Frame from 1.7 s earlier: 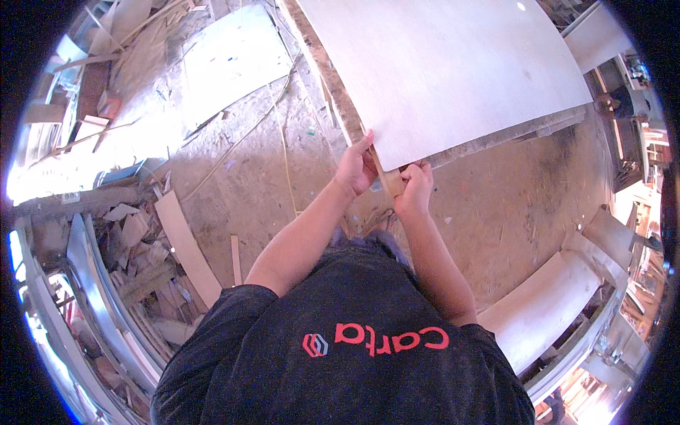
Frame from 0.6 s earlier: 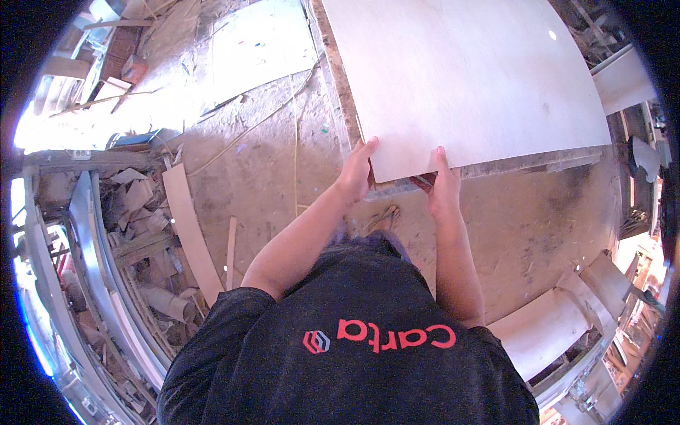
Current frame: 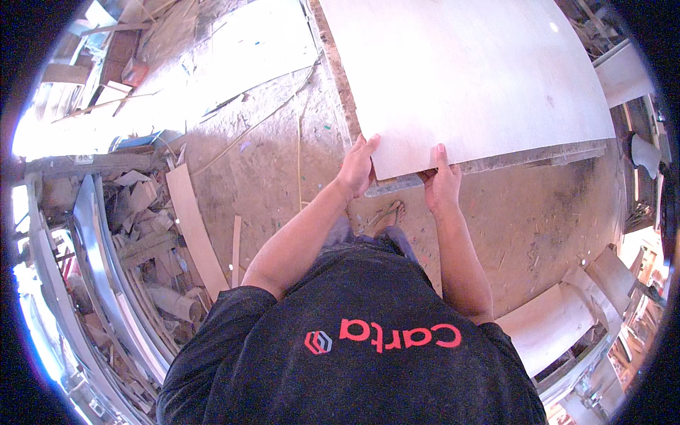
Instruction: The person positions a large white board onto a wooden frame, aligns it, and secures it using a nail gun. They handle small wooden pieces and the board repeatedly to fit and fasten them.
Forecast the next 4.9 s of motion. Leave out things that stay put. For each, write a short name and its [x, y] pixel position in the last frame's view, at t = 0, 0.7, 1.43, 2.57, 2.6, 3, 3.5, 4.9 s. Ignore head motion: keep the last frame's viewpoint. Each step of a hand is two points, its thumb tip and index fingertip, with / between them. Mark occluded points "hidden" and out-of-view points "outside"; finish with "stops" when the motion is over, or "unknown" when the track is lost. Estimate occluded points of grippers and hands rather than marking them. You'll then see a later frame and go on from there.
large white plywood board: [459, 76] [459, 78] [460, 79] [460, 73] [460, 74] [461, 74] [460, 74] [435, 79]
right hand: [442, 146]/[438, 141] [442, 148]/[437, 144] [413, 157]/[417, 147] [417, 159]/[420, 149] [417, 159]/[420, 149] [415, 155]/[418, 145] [415, 154]/[419, 146] [395, 175]/[398, 162]

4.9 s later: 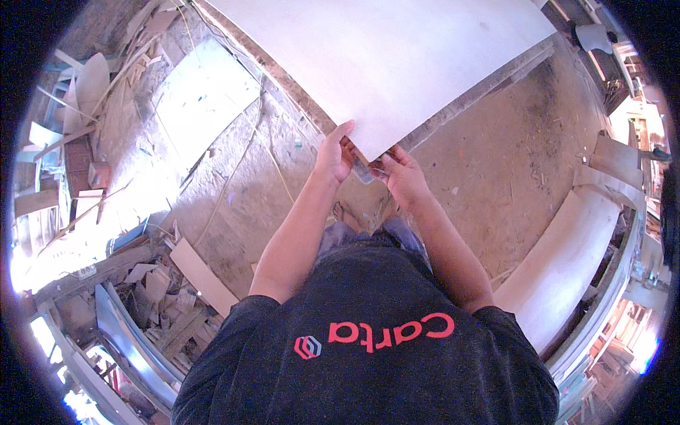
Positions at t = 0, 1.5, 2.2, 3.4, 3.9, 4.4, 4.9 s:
large white plywood board: [377, 53] [380, 55] [390, 55] [393, 59] [382, 66] [357, 56] [357, 55]
left hand: [349, 122]/[355, 122] [350, 124]/[355, 124] [360, 121]/[365, 130] [359, 120]/[365, 131] [353, 120]/[359, 126] [346, 116]/[353, 122] [346, 117]/[351, 122]
right hand: [382, 154]/[379, 142] [426, 126]/[402, 117] [429, 127]/[407, 113] [433, 124]/[406, 108] [404, 142]/[386, 131] [385, 149]/[374, 138] [394, 142]/[376, 137]

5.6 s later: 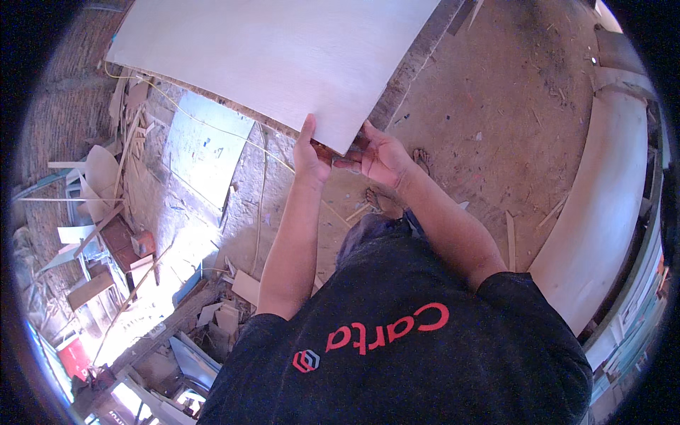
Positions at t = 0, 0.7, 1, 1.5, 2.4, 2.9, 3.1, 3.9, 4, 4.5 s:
large white plywood board: [292, 51] [290, 47] [304, 42] [313, 45] [305, 48] [303, 44] [302, 43] [305, 45] [305, 48] [298, 55]
right hand: [368, 120]/[345, 122] [384, 116]/[389, 127] [398, 81]/[403, 70] [410, 85]/[410, 75] [409, 82]/[411, 80] [380, 119]/[402, 89] [387, 115]/[408, 93] [374, 117]/[363, 110] [373, 121]/[360, 116] [363, 135]/[354, 121]

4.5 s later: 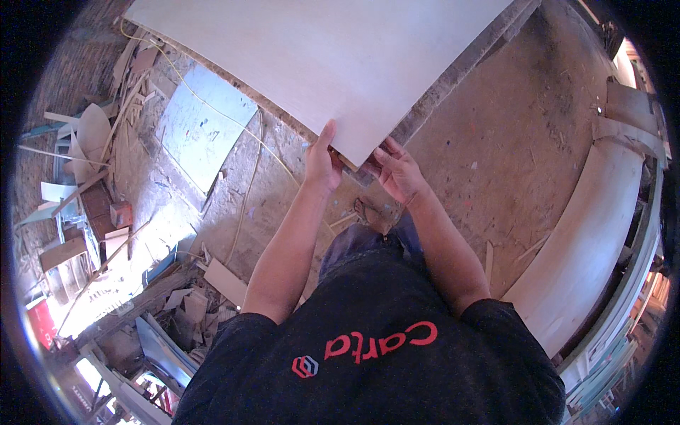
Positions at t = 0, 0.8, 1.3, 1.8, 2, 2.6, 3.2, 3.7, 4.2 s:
large white plywood board: [329, 55] [342, 62] [348, 57] [361, 48] [361, 48] [363, 45] [359, 33] [358, 32] [357, 22]
narrow wooden strip: hidden hidden hidden [389, 185] [378, 191] [364, 171] [374, 164] stops
left hand: [331, 122]/[343, 125] [334, 125]/[344, 125] [337, 124]/[345, 125] [341, 123]/[347, 125] [342, 124]/[348, 126] [341, 123]/[350, 127] [342, 123]/[352, 126] [317, 128]/[346, 125] [321, 129]/[345, 126]
right hand: [377, 150]/[370, 134] [379, 150]/[370, 139] [394, 134]/[373, 130] [393, 179]/[385, 170] [387, 196]/[381, 185] [370, 162]/[363, 143] [368, 140]/[361, 132] stops

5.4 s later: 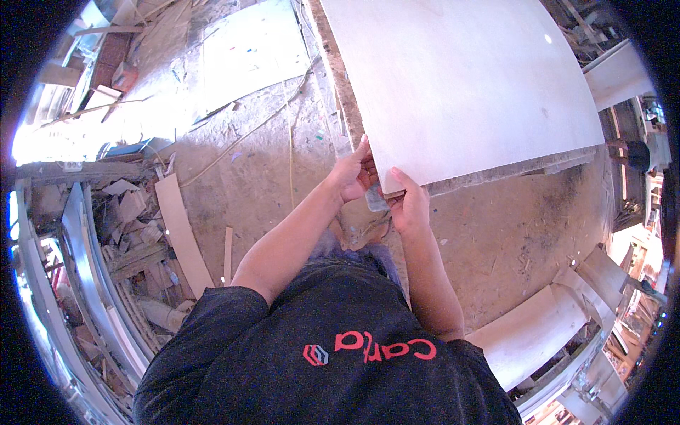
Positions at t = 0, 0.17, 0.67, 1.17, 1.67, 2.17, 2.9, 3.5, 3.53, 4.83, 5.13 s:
large white plywood board: [459, 87] [460, 85] [460, 85] [459, 67] [451, 10] [466, 67] [463, 69] [489, 51] stops
narrow wooden strip: [393, 195] [394, 195] [394, 194] [395, 195] [394, 195] [395, 192] [379, 175] [379, 175] [379, 175] hidden hidden
left hand: [362, 137]/[385, 147] [362, 138]/[385, 148] [366, 139]/[378, 147] [379, 149]/[382, 152] [382, 147]/[382, 149] [378, 145]/[375, 143] [374, 148]/[368, 152] [244, 237]/[242, 239] [239, 237]/[238, 240] [163, 111]/[164, 115] [154, 81]/[153, 84]
right hand: [397, 171]/[403, 163] [396, 171]/[403, 162] [394, 170]/[401, 164] [397, 172]/[399, 166] [395, 171]/[398, 165] [395, 174]/[395, 167] [407, 192]/[405, 187] [401, 272]/[403, 271] [394, 273]/[397, 271] [196, 20]/[200, 20] [264, 46]/[268, 46]

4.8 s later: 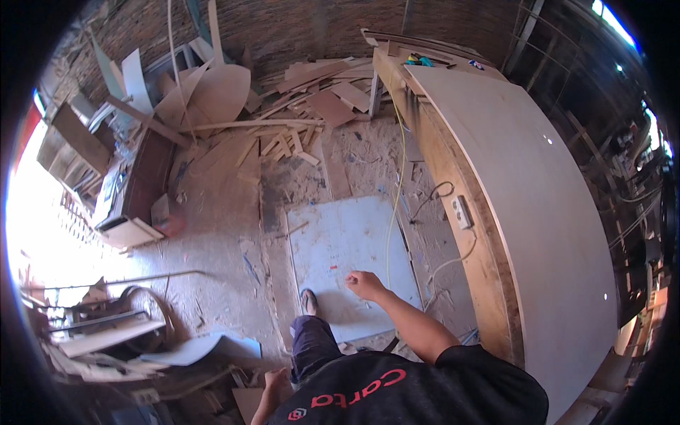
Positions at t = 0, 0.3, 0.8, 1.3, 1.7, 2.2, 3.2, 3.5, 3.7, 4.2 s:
teal and black nail gun: [419, 61] [419, 61] [419, 61] [419, 61] [430, 73] [423, 49] [371, 123] [263, 207] [189, 283] hidden
left hand: [285, 368]/[286, 372] [252, 310]/[251, 314] [272, 190]/[273, 194] [291, 153]/[291, 156] [315, 90]/[314, 93] [322, 95]/[320, 98] [365, 129]/[361, 129] [381, 170]/[379, 169] [397, 192]/[397, 194] [428, 294]/[431, 290]
right hand: [347, 283]/[349, 279] [404, 311]/[407, 309] [400, 248]/[404, 252] [406, 61]/[410, 63] [416, 76]/[427, 74] [415, 54]/[430, 55] [348, 125]/[362, 134] [242, 198]/[239, 218] [184, 257]/[168, 282] unknown

